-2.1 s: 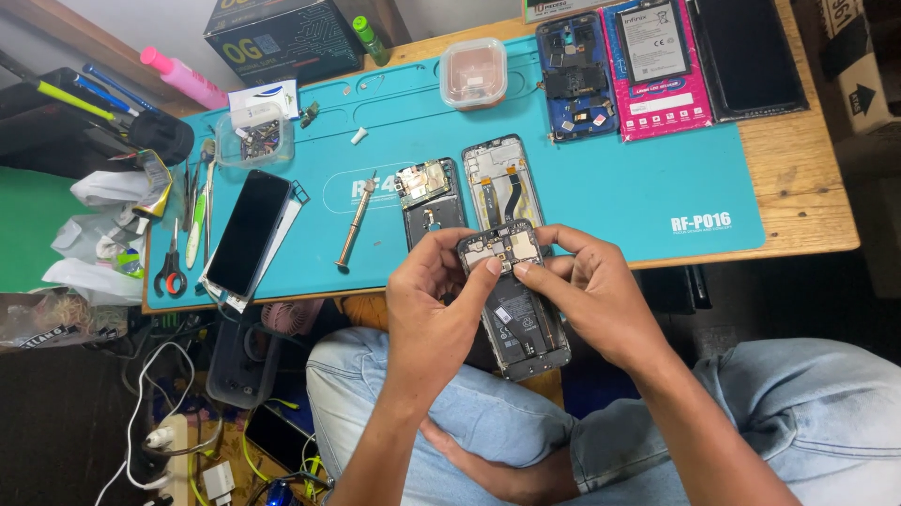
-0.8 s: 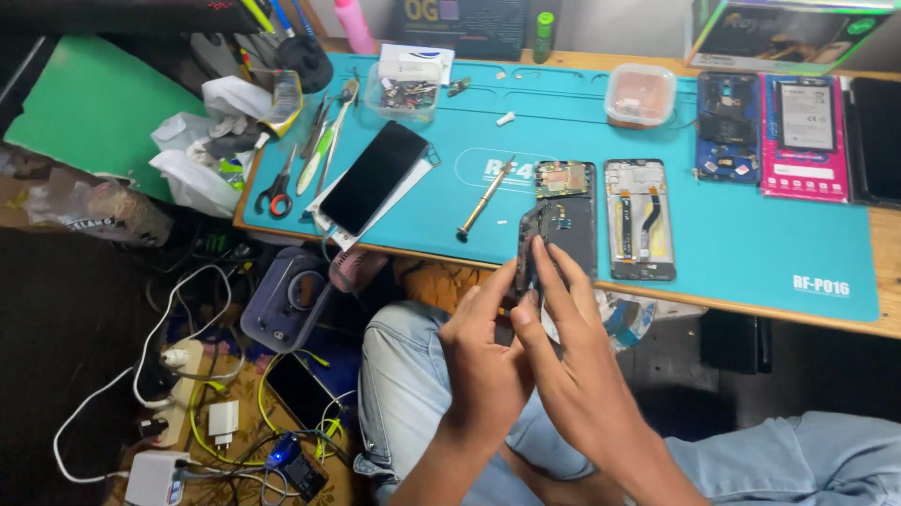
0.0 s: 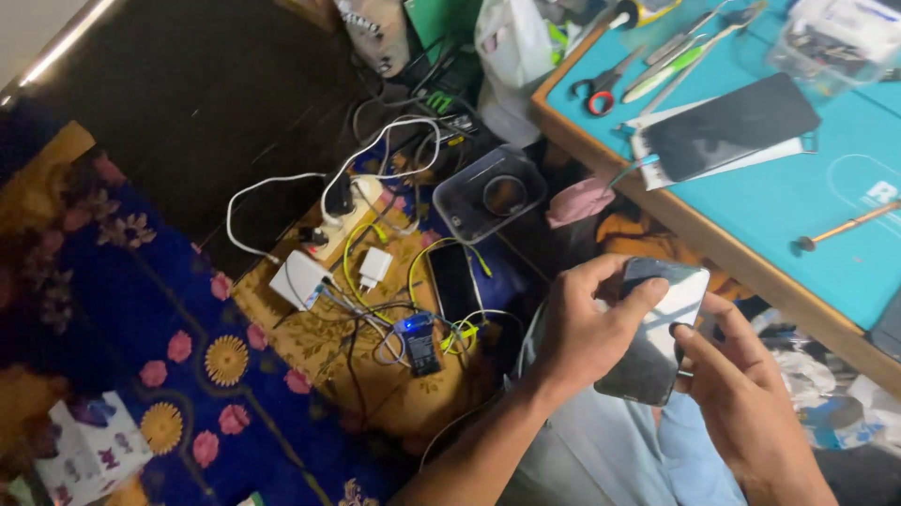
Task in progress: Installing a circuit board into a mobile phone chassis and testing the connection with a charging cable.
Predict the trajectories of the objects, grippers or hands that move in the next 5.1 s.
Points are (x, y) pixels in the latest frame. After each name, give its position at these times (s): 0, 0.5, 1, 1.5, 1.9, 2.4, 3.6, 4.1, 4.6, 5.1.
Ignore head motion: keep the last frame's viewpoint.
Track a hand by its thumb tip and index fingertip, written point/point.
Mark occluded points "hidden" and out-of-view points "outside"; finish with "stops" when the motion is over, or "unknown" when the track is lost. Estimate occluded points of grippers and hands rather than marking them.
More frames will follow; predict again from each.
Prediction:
black smartphone with open back: (652, 332) (535, 311) (542, 308) (545, 298) (545, 301) (568, 298) stops
black charging cable: hidden hidden (237, 385) (236, 362) (385, 399) (525, 365) (531, 363) (523, 357) stops
left hand: (659, 285)/(649, 298) (451, 304)/(458, 294) (249, 378)/(228, 373) (237, 355)/(240, 362) (385, 419)/(408, 399) (526, 372)/(539, 379) (531, 365)/(542, 372) (531, 354)/(530, 341) (526, 346)/(532, 342) (527, 347)/(531, 343)
right hand: (683, 328)/(680, 300) (550, 299)/(545, 284) (557, 292)/(577, 283) (561, 292)/(564, 275) (560, 299)/(567, 278) (586, 295)/(591, 280) (583, 298)/(594, 270) (581, 307)/(589, 275) stops

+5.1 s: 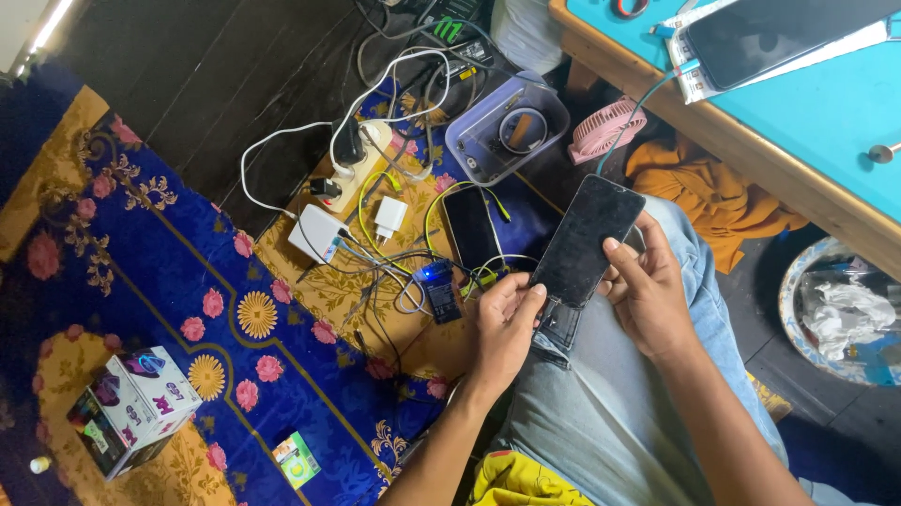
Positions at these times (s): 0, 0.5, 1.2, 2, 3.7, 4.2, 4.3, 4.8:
black smartphone with open back: (587, 240) (585, 241) (585, 240) (585, 241) (653, 273) (654, 268) (657, 268) (662, 278)
black charging cable: (541, 295) (539, 295) (539, 295) (539, 297) hidden hidden hidden (584, 332)
right hand: (608, 244)/(616, 207) (608, 246)/(617, 209) (607, 245)/(614, 207) (607, 247)/(614, 211) (696, 276)/(691, 245) (693, 278)/(692, 243) (694, 279)/(691, 244) (698, 280)/(703, 245)

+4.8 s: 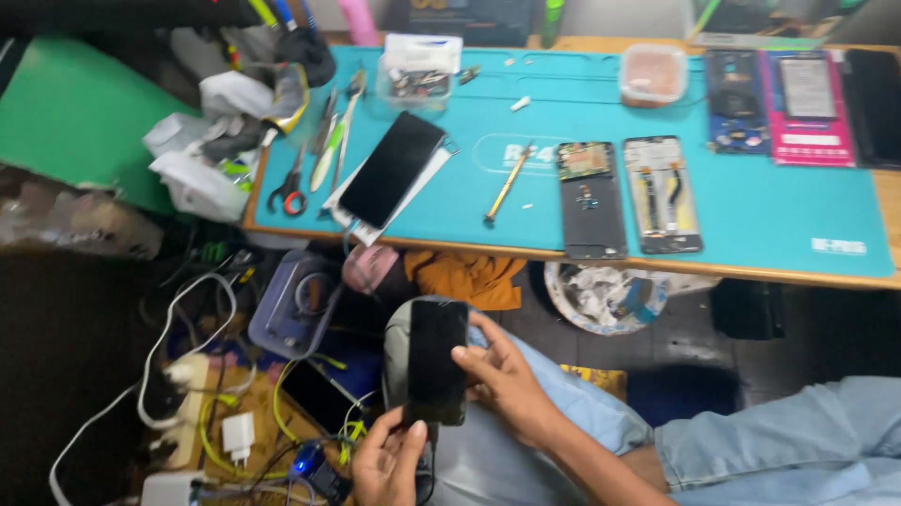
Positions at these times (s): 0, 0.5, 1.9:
left hand: (420, 425)/(416, 408) (423, 431)/(429, 424) (417, 441)/(421, 441)

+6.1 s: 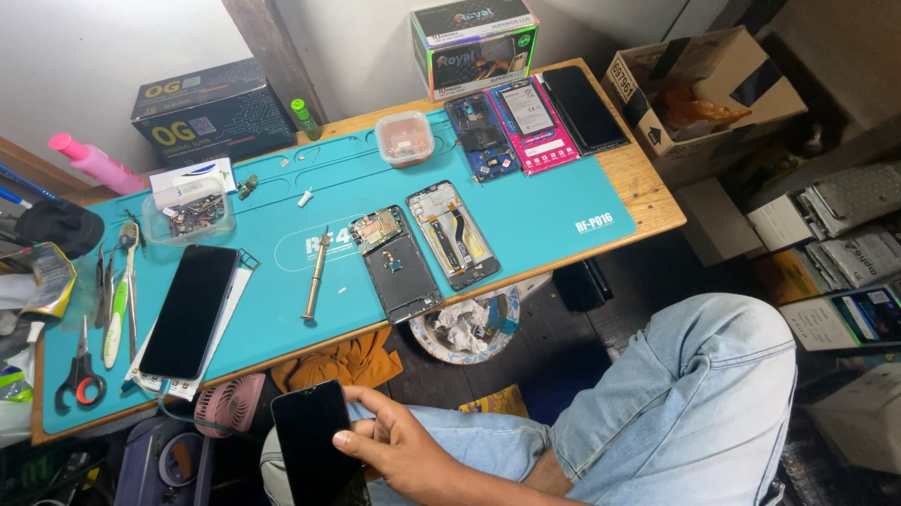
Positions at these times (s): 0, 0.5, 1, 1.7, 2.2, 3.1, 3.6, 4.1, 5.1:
black smartphone with open back: (318, 447) (319, 448) (325, 453) (320, 453) (315, 462) (334, 464) (359, 429) (361, 422) (365, 405)
right hand: (337, 430)/(326, 394) (340, 430)/(330, 393) (339, 435)/(332, 401) (328, 446)/(319, 403) (324, 457)/(327, 426) (346, 457)/(342, 416) (372, 423)/(373, 378) unknown

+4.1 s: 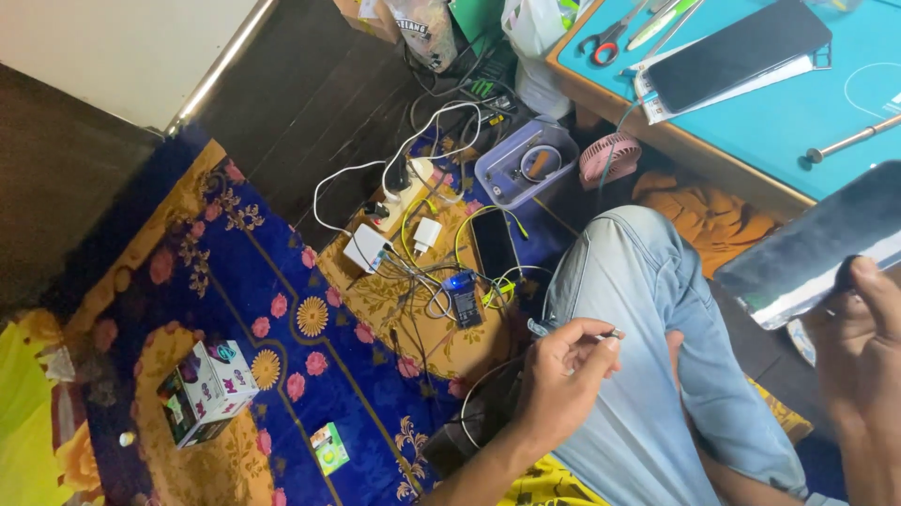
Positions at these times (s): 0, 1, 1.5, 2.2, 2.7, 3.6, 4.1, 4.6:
black smartphone with open back: (734, 270) (774, 264) (775, 265) (778, 266) (779, 264) (770, 267) (759, 268) (741, 242)
black charging cable: (612, 335) (608, 333) (610, 335) (620, 333) (615, 319) (602, 331) (600, 316) (598, 180)
left hand: (614, 343)/(618, 339) (608, 334)/(627, 337) (618, 337)/(632, 331) (623, 344)/(625, 342) (617, 333)/(617, 339) (616, 329)/(621, 337) (610, 316)/(614, 326) (609, 180)/(613, 178)

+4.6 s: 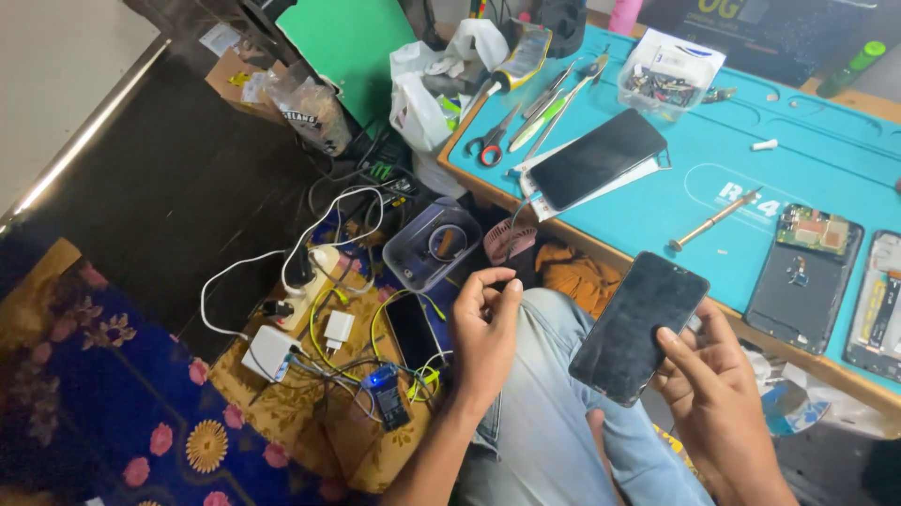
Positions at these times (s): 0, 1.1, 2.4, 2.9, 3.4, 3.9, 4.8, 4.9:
black smartphone with open back: (639, 329) (580, 209) (616, 286) (661, 329) (678, 350) (675, 355) (667, 360) (668, 361)
black charging cable: (504, 284) hidden (522, 397) (595, 418) (604, 422) (616, 423) stops
left hand: (514, 285)/(517, 280) (520, 200)/(508, 162) (536, 406)/(526, 375) (609, 430)/(600, 424) (616, 436)/(603, 433) (627, 435)/(615, 435) (618, 438)/(618, 433) (615, 435)/(616, 441)
right hand: (667, 330)/(701, 293) (593, 211)/(599, 184) (642, 287)/(655, 253) (681, 336)/(695, 305) (702, 359)/(712, 322) (699, 363)/(710, 327) (690, 369)/(698, 329) (692, 369)/(701, 329)

